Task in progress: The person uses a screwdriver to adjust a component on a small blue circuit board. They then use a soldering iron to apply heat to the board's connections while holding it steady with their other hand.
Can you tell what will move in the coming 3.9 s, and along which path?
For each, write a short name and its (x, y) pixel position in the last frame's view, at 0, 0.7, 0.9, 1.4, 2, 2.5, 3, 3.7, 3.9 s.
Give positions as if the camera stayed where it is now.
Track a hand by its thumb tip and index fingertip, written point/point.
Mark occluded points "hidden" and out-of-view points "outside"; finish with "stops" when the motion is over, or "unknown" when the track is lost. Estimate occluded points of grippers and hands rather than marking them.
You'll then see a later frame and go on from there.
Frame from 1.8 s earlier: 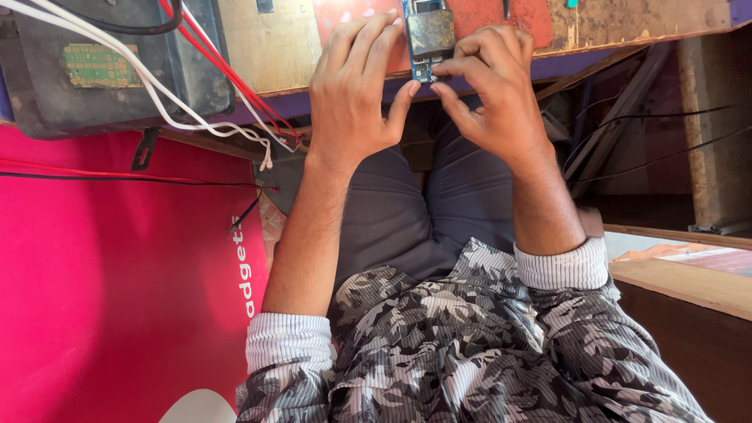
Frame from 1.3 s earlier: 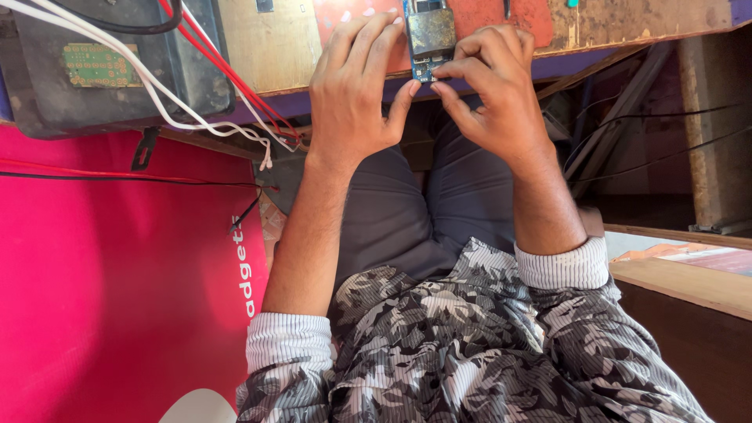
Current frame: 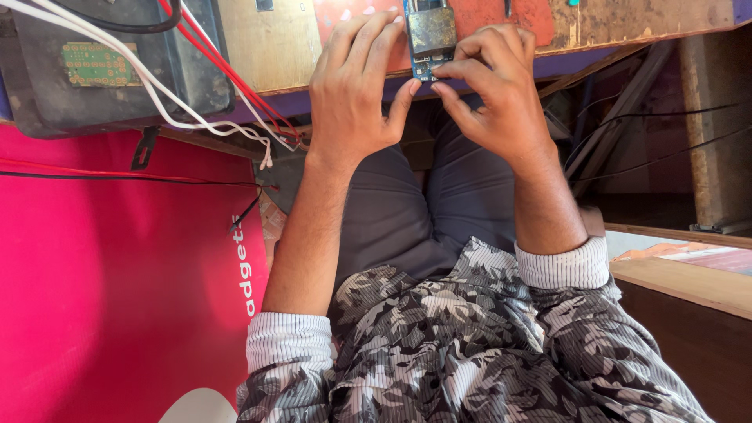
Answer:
right hand: (441, 92)/(444, 75) (442, 91)/(444, 73) (442, 90)/(445, 75) (442, 92)/(445, 74) (459, 88)/(470, 60) (618, 79)/(581, 44) (516, 75)/(555, 29) (518, 56)/(544, 33) (523, 55)/(543, 40)

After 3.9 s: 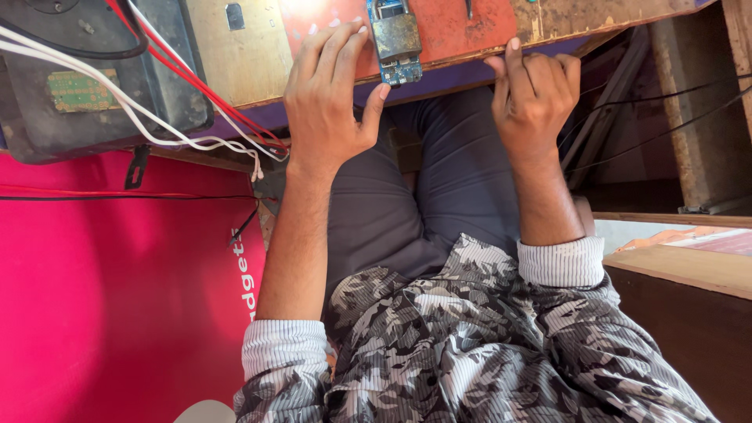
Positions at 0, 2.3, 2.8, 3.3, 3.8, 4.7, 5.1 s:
hot air soldering gun with metal nozzle: hidden hidden outside (380, 177) (428, 155) (431, 131) (431, 114)
long black tweezers: (469, 6) (469, 6) (469, 6) (469, 6) (469, 6) outside outside
right hand: (493, 54)/(511, 38) (484, 120)/(464, 123) (483, 123)/(463, 128) (569, 94)/(560, 88) outside outside (532, 9)/outside

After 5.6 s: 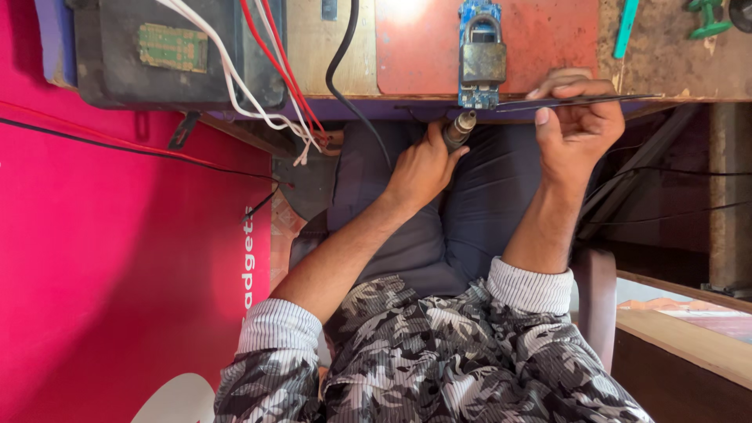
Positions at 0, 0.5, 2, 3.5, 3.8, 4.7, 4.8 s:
right hand: (537, 106)/(562, 92) (525, 107)/(542, 94) stops

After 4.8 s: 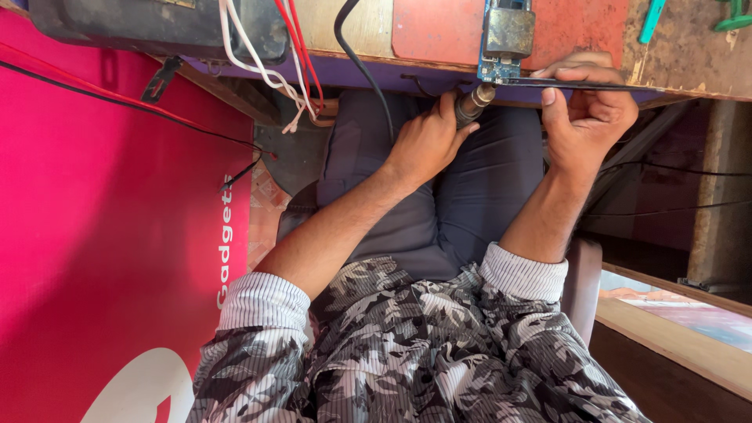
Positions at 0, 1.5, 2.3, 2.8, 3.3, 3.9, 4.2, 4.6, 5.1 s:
right hand: (542, 84)/(561, 70) (543, 84)/(563, 72) (543, 83)/(561, 73) (542, 83)/(563, 72) (542, 83)/(562, 71) (550, 84)/(573, 70) (554, 80)/(578, 72) (552, 80)/(573, 73) (549, 80)/(570, 72)

